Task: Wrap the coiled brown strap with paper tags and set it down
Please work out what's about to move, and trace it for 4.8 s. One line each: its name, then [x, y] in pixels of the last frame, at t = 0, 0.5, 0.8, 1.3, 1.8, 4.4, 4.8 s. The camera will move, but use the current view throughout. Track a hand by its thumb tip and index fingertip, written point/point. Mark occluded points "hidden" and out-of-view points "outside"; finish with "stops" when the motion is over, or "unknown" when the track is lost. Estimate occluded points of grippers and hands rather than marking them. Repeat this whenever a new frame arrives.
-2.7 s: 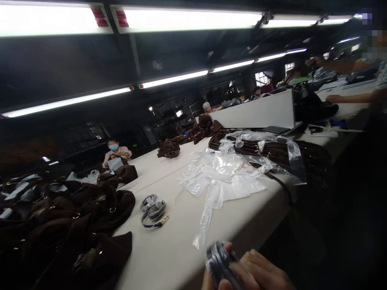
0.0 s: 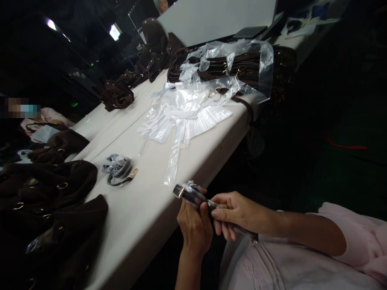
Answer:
coiled brown strap in plastic sleeve: [192, 195] [219, 221] [227, 236] [228, 233] [226, 212] hidden [195, 228]
white paper tag strip: hidden hidden hidden hidden hidden [137, 132] [146, 174]
left hand: [202, 203]/[203, 191] [226, 237]/[232, 231] [227, 244]/[239, 249] unknown
right hand: [208, 210]/[208, 212] [223, 195]/[215, 203] [231, 201]/[218, 178] [237, 251]/[213, 212] [226, 206]/[218, 191] [133, 128]/[137, 128] [146, 173]/[159, 176]

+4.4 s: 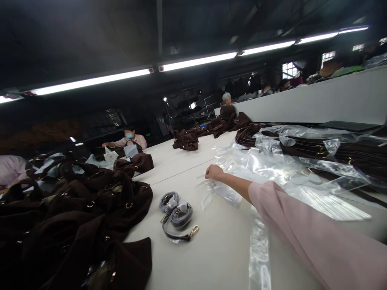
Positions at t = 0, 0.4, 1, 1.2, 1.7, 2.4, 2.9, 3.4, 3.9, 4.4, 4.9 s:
white paper tag strip: [204, 179] [293, 289] outside outside outside outside outside outside outside outside outside
right hand: [203, 174]/[205, 175] outside unknown

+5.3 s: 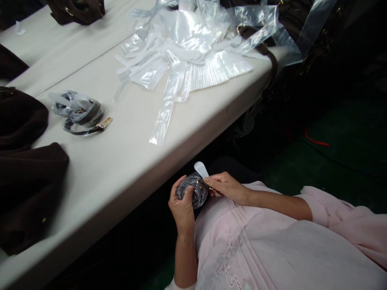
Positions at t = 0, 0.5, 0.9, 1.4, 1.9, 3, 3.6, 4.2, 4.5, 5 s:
coiled brown strap in plastic sleeve: [192, 191] [196, 187] [194, 185] [193, 183] [186, 188] [210, 190] [219, 195] [225, 192] [217, 187] [217, 191]
white paper tag strip: [202, 170] [199, 169] [205, 158] [205, 157] [200, 163] [198, 168] [201, 184] [204, 175] [200, 176] [206, 167]
left hand: [190, 184]/[183, 178] [188, 178]/[190, 176] [186, 181]/[184, 178] [182, 179]/[181, 174] [182, 183]/[173, 181] [206, 193]/[202, 180] [226, 194]/[220, 187] [229, 199]/[225, 192] [223, 188]/[221, 185] [222, 193]/[218, 193]
right hand: [203, 179]/[210, 192] [208, 178]/[201, 181] [203, 174]/[201, 173] [202, 170]/[198, 175] [200, 183]/[192, 177] [210, 191]/[207, 186] [217, 188]/[215, 189] [225, 189]/[220, 185] [222, 189]/[223, 187] [222, 184]/[221, 181]

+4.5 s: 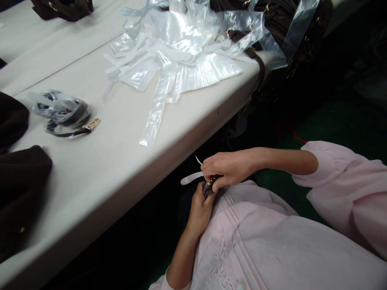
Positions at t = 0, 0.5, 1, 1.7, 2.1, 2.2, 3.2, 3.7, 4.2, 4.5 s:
coiled brown strap in plastic sleeve: [210, 188] [210, 192] [199, 183] [203, 176] [203, 174] [205, 174] [214, 172] [215, 173] [215, 176] [213, 178]
white paper tag strip: [193, 177] [199, 168] [216, 154] [214, 186] [199, 173] [201, 172] [207, 173] [208, 173] [211, 179] [212, 182]
left hand: [215, 188]/[214, 186] [214, 193]/[210, 194] [190, 184]/[195, 192] [203, 181]/[201, 177] [209, 182]/[205, 175] [211, 182]/[207, 172] [214, 184]/[214, 175] [216, 184]/[216, 176] [218, 188]/[216, 182] [219, 192]/[218, 185]
right hand: [214, 189]/[215, 187] [214, 185]/[213, 181] [227, 160]/[221, 139] [207, 179]/[211, 182] [206, 178]/[210, 177] [207, 178]/[213, 178] [216, 185]/[219, 186] [226, 190]/[219, 186] [232, 184]/[223, 187] [221, 178]/[225, 189]

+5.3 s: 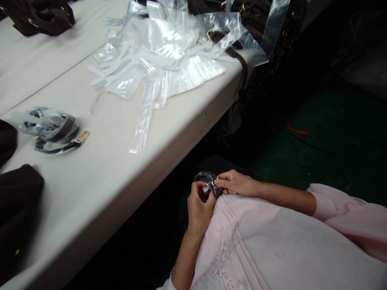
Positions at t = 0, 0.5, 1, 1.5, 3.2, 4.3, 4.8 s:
coiled brown strap in plastic sleeve: [207, 183] [207, 184] [207, 184] [205, 183] [205, 174] [205, 177] [202, 179]
white paper tag strip: [206, 189] [205, 186] [205, 189] [203, 186] [221, 181] [211, 192] [207, 184]
left hand: [213, 191]/[207, 187] [206, 188]/[202, 181] [206, 188]/[204, 186] [208, 185]/[205, 183] [212, 180]/[216, 178] [210, 182]/[213, 181] [206, 182]/[206, 183]
right hand: [213, 182]/[220, 190] [214, 177]/[220, 188] [212, 179]/[218, 189] [210, 178]/[217, 189] [217, 181]/[220, 183] [213, 192]/[207, 192] [208, 183]/[202, 178]

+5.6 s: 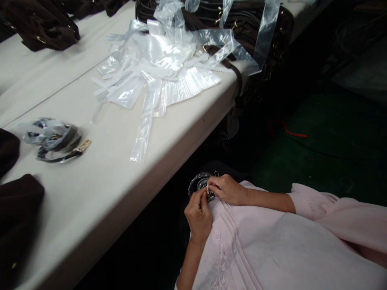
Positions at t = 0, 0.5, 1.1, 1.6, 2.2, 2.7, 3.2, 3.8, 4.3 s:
coiled brown strap in plastic sleeve: [201, 184] [201, 186] [202, 185] [202, 184] [200, 186] [200, 187] [200, 186] [196, 191] [141, 168]
white paper tag strip: [208, 189] [206, 191] [209, 191] [209, 192] [210, 191] [205, 191] [205, 190] [207, 200] [137, 185]
left hand: [204, 195]/[209, 189] [202, 190]/[202, 187] [207, 193]/[207, 192] [205, 191]/[206, 191] [207, 190]/[207, 193] [198, 191]/[197, 196] [200, 192]/[200, 198] [199, 205]/[198, 209] [175, 185]/[145, 175]
right hand: [210, 186]/[209, 190] [206, 188]/[209, 191] [205, 195]/[214, 194] [208, 186]/[213, 190] [210, 186]/[214, 191] [210, 184]/[213, 188] [207, 187]/[215, 191] [205, 191]/[215, 196] [151, 175]/[146, 172]

